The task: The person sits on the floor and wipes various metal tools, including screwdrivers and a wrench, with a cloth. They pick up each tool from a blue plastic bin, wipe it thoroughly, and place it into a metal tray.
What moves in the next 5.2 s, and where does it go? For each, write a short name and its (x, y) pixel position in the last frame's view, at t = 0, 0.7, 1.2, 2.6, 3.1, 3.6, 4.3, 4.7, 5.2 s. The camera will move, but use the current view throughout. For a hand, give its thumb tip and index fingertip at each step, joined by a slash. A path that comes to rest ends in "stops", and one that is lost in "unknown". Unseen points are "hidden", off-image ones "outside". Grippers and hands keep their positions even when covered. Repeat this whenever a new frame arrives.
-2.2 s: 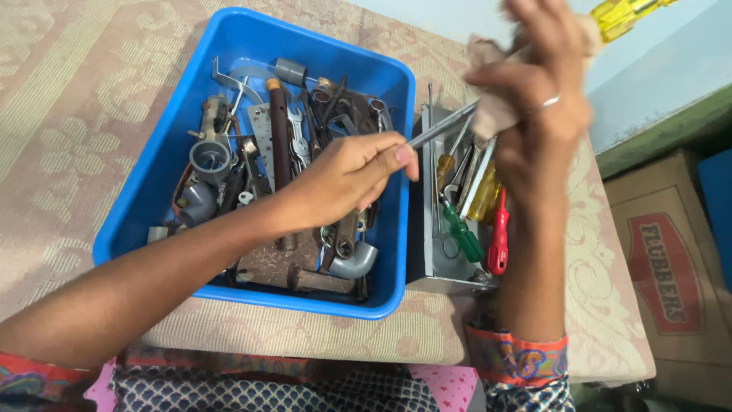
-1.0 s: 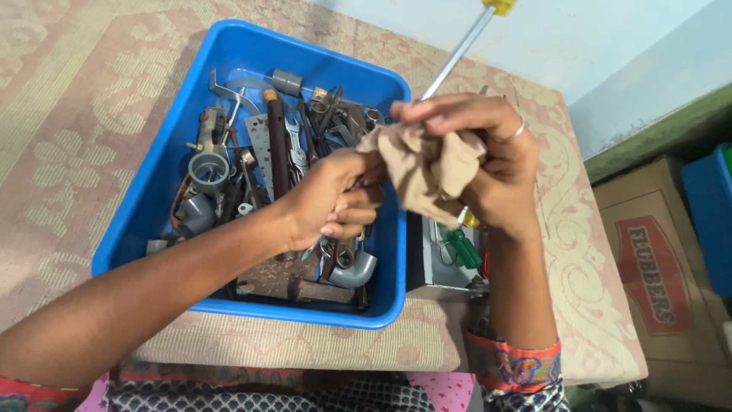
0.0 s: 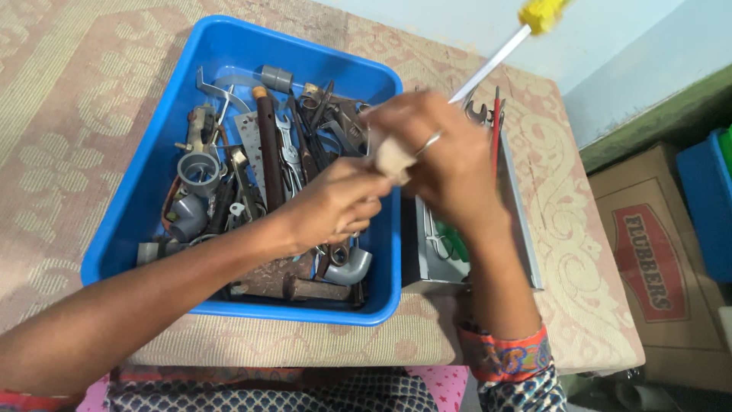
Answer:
long yellow-handled screwdriver: (475, 80) (555, 126) (476, 62) (428, 195) stops
beige wiping cloth: (395, 158) (472, 98) (458, 102) (457, 126) (446, 147) (467, 114) (466, 81) (479, 70) (483, 74)
black screwdriver: (300, 126) (300, 126) hidden hidden hidden (287, 84) (438, 103) (446, 95) (439, 100)
left hand: (388, 177)/(369, 200) (384, 171)/(369, 163) (315, 46)/outside (341, 183)/(323, 156) (324, 129)/(315, 123) (273, 100)/(259, 87) (381, 168)/(392, 126) (398, 145)/(395, 126) (377, 159)/(381, 142)
right hand: (382, 156)/(381, 121) (491, 93)/(478, 65) (463, 97)/(473, 75) (471, 139)/(470, 95) (452, 141)/(460, 104) (461, 135)/(472, 86) (461, 97)/(456, 79) (470, 101)/(450, 60) (473, 89)/(460, 53)

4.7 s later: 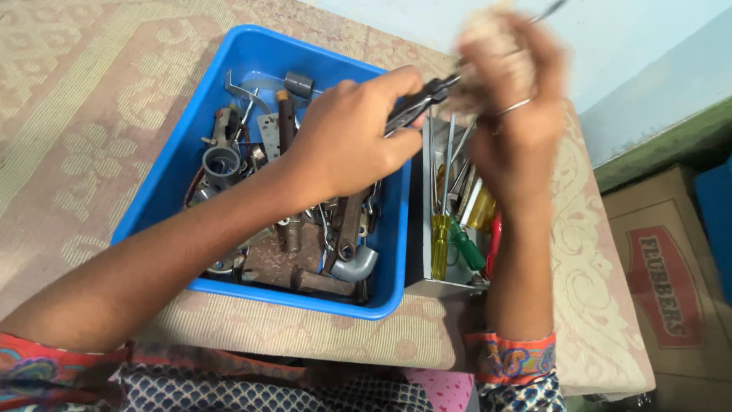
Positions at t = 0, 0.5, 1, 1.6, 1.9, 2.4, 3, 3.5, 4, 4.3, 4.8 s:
beige wiping cloth: (494, 59) (498, 64) (511, 65) (441, 66) (484, 51) (436, 59) (509, 41) (425, 59) (464, 50) (417, 64) (494, 44)
black screwdriver: (460, 77) (454, 83) (460, 82) (428, 76) (444, 82) (429, 73) (463, 83) (431, 78) (439, 84) (435, 75) (452, 80)
left hand: (412, 130)/(410, 112) (391, 144)/(395, 128) (381, 137)/(388, 117) (387, 135)/(386, 105) (387, 138)/(387, 123) (409, 119)/(397, 97) (408, 139)/(395, 120) (403, 122)/(392, 104) (408, 130)/(389, 118) (404, 120)/(386, 100) (406, 132)/(401, 106)
right hand: (485, 90)/(466, 46) (488, 79)/(477, 42) (486, 75)/(486, 29) (445, 99)/(424, 73) (466, 81)/(453, 58) (455, 97)/(434, 71) (503, 78)/(483, 44) (443, 104)/(416, 79) (468, 86)/(459, 70) (437, 101)/(426, 89) (494, 74)/(487, 52)

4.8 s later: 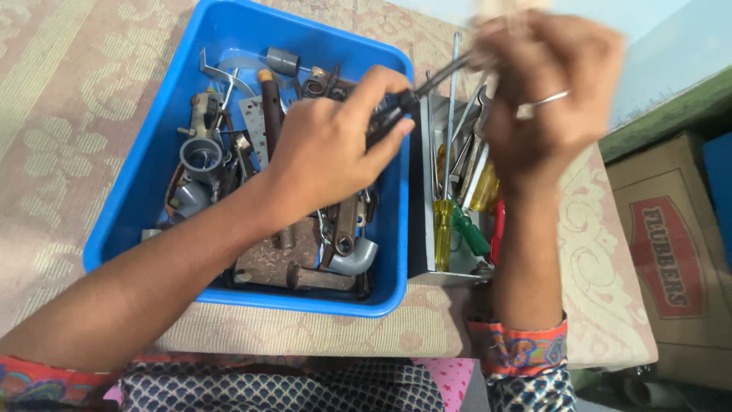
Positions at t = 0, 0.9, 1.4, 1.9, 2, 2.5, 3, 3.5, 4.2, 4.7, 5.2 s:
beige wiping cloth: (503, 21) (511, 11) (427, 38) (489, 26) (525, 35) (438, 41) (473, 27) (517, 20) (518, 17) (422, 45) (476, 25)
black screwdriver: (457, 64) (465, 64) (434, 58) (454, 60) (467, 61) (437, 63) (444, 66) (460, 58) (460, 65) (429, 61) (441, 69)
left hand: (406, 122)/(400, 93) (413, 126)/(393, 112) (390, 112)/(395, 80) (406, 107)/(396, 80) (403, 114)/(392, 87) (399, 103)/(383, 99) (405, 115)/(392, 98) (406, 106)/(391, 77) (400, 113)/(388, 95) (390, 114)/(384, 75) (393, 112)/(382, 96)
right hand: (502, 54)/(496, 31) (512, 60)/(500, 13) (443, 87)/(430, 71) (493, 56)/(480, 37) (518, 58)/(514, 18) (449, 83)/(436, 69) (466, 71)/(459, 55) (494, 61)/(490, 38) (503, 56)/(496, 29) (434, 90)/(426, 78) (471, 75)/(456, 52)

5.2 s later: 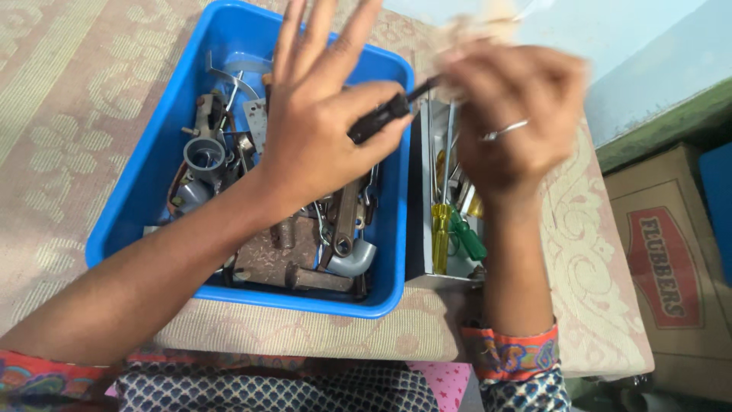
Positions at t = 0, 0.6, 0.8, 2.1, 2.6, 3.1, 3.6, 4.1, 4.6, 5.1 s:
beige wiping cloth: (478, 34) (472, 38) (503, 32) (412, 73) (470, 45) (506, 43) (451, 58) (409, 78) (509, 48) (476, 54)
black screwdriver: (444, 76) (451, 72) (457, 68) (429, 64) (441, 75) (454, 77) (435, 79) (426, 71) (459, 75) (445, 80)
left hand: (397, 117)/(386, 101) (400, 111)/(387, 90) (408, 110)/(382, 94) (386, 110)/(374, 96) (380, 120)/(365, 111) (383, 124)/(364, 127) (395, 124)/(379, 110) (388, 123)/(384, 92) (401, 123)/(380, 119) (406, 122)/(383, 118)
right hand: (473, 82)/(458, 59) (460, 86)/(446, 71) (499, 70)/(489, 42) (433, 96)/(422, 81) (479, 80)/(461, 59) (501, 64)/(487, 40) (447, 101)/(430, 82) (440, 103)/(426, 84) (505, 66)/(509, 36) (470, 87)/(463, 69)

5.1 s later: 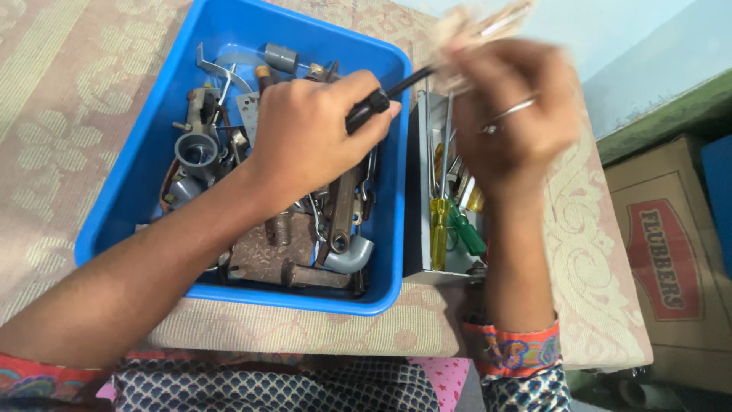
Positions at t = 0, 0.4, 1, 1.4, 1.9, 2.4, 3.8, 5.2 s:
beige wiping cloth: (471, 37) (430, 51) (488, 32) (508, 24) (407, 51) (468, 27) (399, 54) (429, 32)
black screwdriver: (439, 65) (428, 60) (443, 64) (454, 58) (423, 52) (436, 57) (427, 64) (407, 59)
left hand: (399, 110)/(376, 106) (394, 107)/(369, 101) (396, 111)/(380, 88) (403, 109)/(388, 84) (388, 96)/(374, 71) (381, 103)/(376, 74) (385, 113)/(381, 58) (384, 94)/(369, 66)
right hand: (466, 73)/(458, 53) (439, 90)/(424, 68) (472, 58)/(471, 41) (489, 50)/(485, 31) (427, 86)/(415, 80) (473, 55)/(464, 43) (411, 98)/(395, 88) (415, 87)/(400, 76)

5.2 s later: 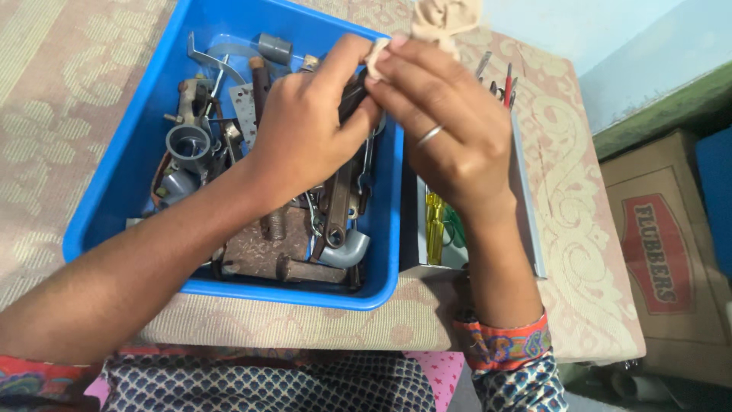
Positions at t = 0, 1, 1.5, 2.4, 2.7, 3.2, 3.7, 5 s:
beige wiping cloth: (432, 27) (495, 12) (440, 26) (492, 13) (476, 15) (512, 16) (461, 20) (515, 9)
black screwdriver: (409, 55) (432, 59) (414, 56) (443, 55) (435, 53) (437, 64) (419, 48) (443, 59)
left hand: (385, 90)/(371, 61) (384, 102)/(387, 78) (385, 91)/(377, 59) (382, 105)/(386, 83) (383, 100)/(385, 79) (387, 103)/(381, 79) (390, 90)/(385, 64) (395, 108)/(386, 88)
right hand: (417, 83)/(403, 71) (451, 64)/(433, 49) (426, 83)/(402, 76) (473, 44)/(456, 29) (462, 52)/(450, 39) (456, 57)/(444, 54) (437, 77)/(416, 71) (466, 40)/(457, 38)

